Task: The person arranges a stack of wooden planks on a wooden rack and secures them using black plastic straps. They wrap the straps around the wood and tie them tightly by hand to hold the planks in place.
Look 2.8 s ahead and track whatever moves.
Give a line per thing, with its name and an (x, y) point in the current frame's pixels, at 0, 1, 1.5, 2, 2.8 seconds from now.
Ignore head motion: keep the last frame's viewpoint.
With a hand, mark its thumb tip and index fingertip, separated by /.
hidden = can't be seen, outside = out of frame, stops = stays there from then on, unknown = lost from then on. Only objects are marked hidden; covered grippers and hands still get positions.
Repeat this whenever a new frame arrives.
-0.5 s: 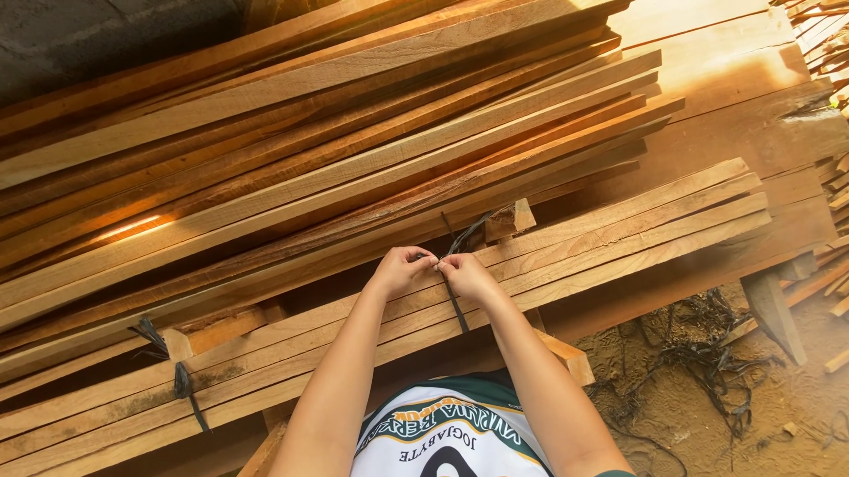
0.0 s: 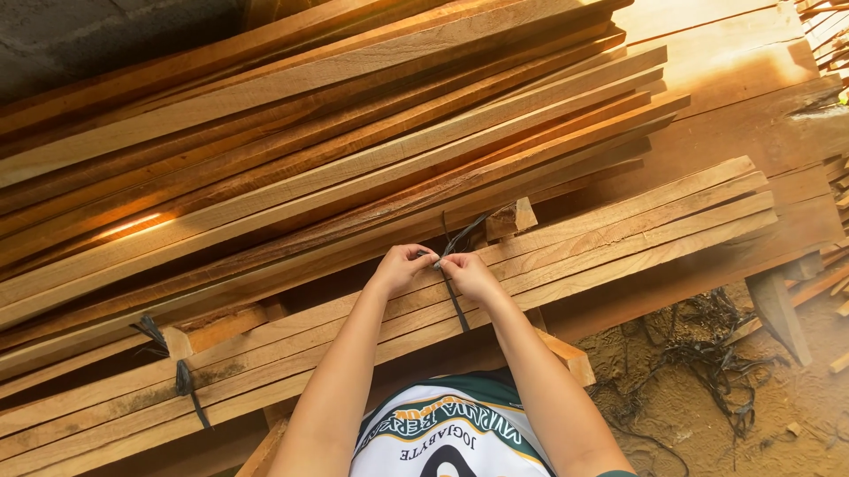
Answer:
left hand: (435, 261)/(435, 258) (424, 256)/(424, 254) (423, 255)/(423, 253) (422, 238)/(420, 243) (435, 241)/(431, 235)
right hand: (444, 265)/(436, 266) (452, 272)/(456, 275) (458, 280)/(458, 283) (449, 264)/(442, 268) (438, 252)/(435, 249)

